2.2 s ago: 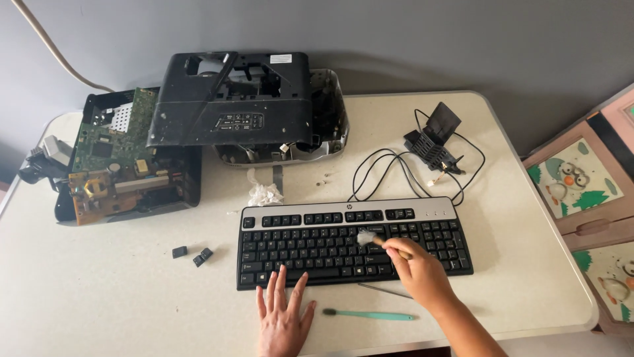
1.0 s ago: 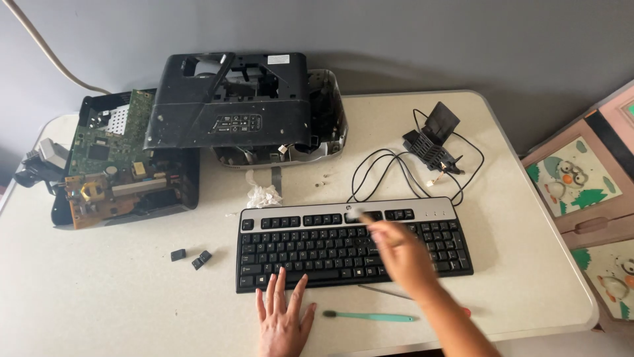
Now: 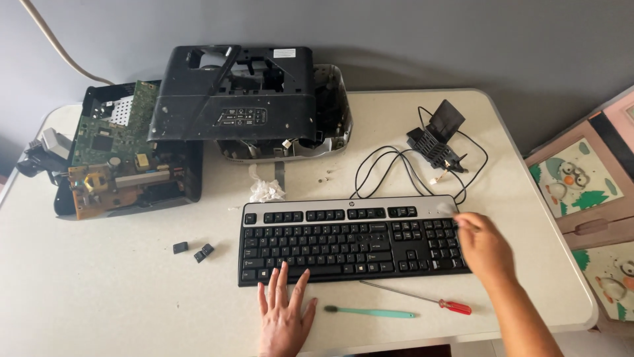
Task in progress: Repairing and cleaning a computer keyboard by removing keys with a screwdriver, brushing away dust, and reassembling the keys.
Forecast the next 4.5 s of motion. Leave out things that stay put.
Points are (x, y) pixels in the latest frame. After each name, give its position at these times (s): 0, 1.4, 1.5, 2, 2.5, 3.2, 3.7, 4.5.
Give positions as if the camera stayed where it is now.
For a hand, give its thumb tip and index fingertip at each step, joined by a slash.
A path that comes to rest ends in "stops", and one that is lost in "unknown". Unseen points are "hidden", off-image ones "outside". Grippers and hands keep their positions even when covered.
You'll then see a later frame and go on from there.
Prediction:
wooden-handled dusting brush: (459, 218) (411, 229) (408, 234) (421, 237) (417, 248) (412, 251) (399, 254) (410, 250)
right hand: (464, 225)/(457, 217) (420, 236)/(412, 231) (423, 235)/(410, 233) (427, 250)/(420, 240) (425, 267)/(417, 256) (424, 265)/(414, 258) (411, 266)/(400, 261) (422, 261)/(412, 255)

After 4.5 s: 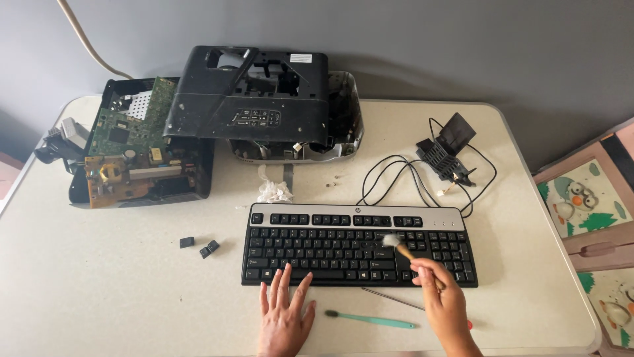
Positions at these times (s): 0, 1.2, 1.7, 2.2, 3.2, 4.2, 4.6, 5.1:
wooden-handled dusting brush: (412, 260) (387, 267) (406, 257) (412, 256) (423, 256) (400, 259) (417, 255) (430, 248)
right hand: (424, 272)/(414, 265) (395, 281)/(390, 270) (411, 271)/(407, 260) (425, 266)/(416, 258) (437, 265)/(426, 257) (408, 268)/(402, 260) (433, 259)/(422, 255) (447, 252)/(436, 247)

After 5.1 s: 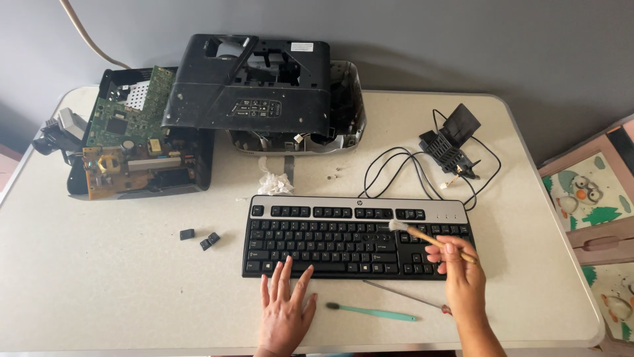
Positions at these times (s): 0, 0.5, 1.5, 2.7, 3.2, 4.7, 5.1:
wooden-handled dusting brush: (433, 241) (411, 240) (416, 241) (410, 247) (416, 248) (437, 252) (411, 256)
right hand: (451, 246)/(439, 240) (426, 242)/(416, 239) (431, 245)/(419, 240) (417, 249)/(410, 243) (430, 252)/(419, 246) (445, 270)/(438, 257) (416, 266)/(407, 255)

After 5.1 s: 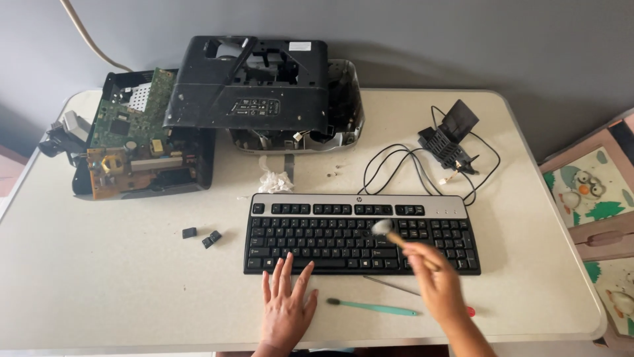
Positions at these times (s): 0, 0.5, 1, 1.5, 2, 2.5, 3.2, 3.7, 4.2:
wooden-handled dusting brush: (405, 246) (406, 247) (521, 261) (518, 264) (501, 249) stops
mint green toothbrush: (373, 306) (373, 306) (373, 306) (373, 306) (373, 306) (390, 292) (413, 221) (420, 221) (419, 223)
right hand: (414, 259)/(405, 248) (415, 256)/(406, 248) (511, 276)/(519, 258) (501, 282)/(515, 264) (449, 300)/(447, 288) (396, 303)/(398, 303) (431, 223)/(414, 220) (440, 224)/(424, 221) (440, 228)/(426, 223)

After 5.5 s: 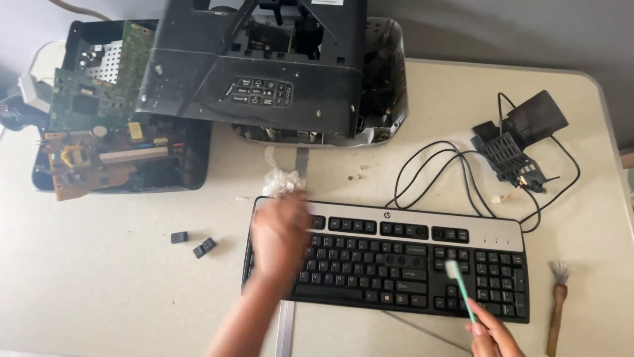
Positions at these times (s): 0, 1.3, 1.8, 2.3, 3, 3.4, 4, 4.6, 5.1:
mint green toothbrush: (467, 300) (482, 330) (485, 333) (483, 331) (482, 331) (484, 335) (485, 337) stops
crumpled white tissue: (283, 182) (384, 254) (381, 253) (383, 250) (391, 239) (272, 177) (396, 245) (385, 247) (385, 236)
left hand: (286, 210)/(299, 206) (406, 264)/(405, 267) (403, 266)/(404, 265) (400, 268)/(408, 260) (391, 252)/(399, 246) (281, 193)/(284, 188) (403, 263)/(409, 262) (404, 268)/(409, 258) (374, 265)/(384, 263)
right hand: (476, 330)/(473, 302) (475, 347)/(476, 328) (475, 347)/(477, 329) (473, 345)/(476, 327) stops

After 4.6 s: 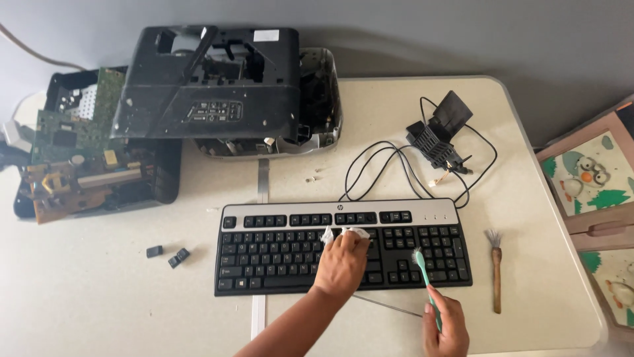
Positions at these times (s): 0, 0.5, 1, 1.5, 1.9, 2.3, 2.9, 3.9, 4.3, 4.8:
mint green toothbrush: (429, 288) (426, 289) (399, 267) (397, 268) (383, 271) (404, 263) (381, 263) (381, 249) (418, 248) (364, 320)
crumpled white tissue: (345, 234) (344, 225) (222, 186) (213, 189) stops
left hand: (364, 251)/(367, 242) (338, 252)/(347, 251) (236, 208)/(234, 180) (309, 319)/(301, 287) (309, 318)/(303, 286) (309, 319)/(303, 285) (309, 319)/(302, 287) (309, 320)/(303, 286) (309, 319)/(302, 285) (310, 320)/(295, 284)
right hand: (429, 306)/(430, 288) (429, 309)/(428, 287) (415, 286)/(399, 265) (414, 287)/(398, 266) (396, 289)/(385, 270) (417, 281)/(405, 262) (398, 275)/(381, 264) (394, 252)/(377, 248) (439, 260)/(419, 249) (384, 332)/(365, 321)

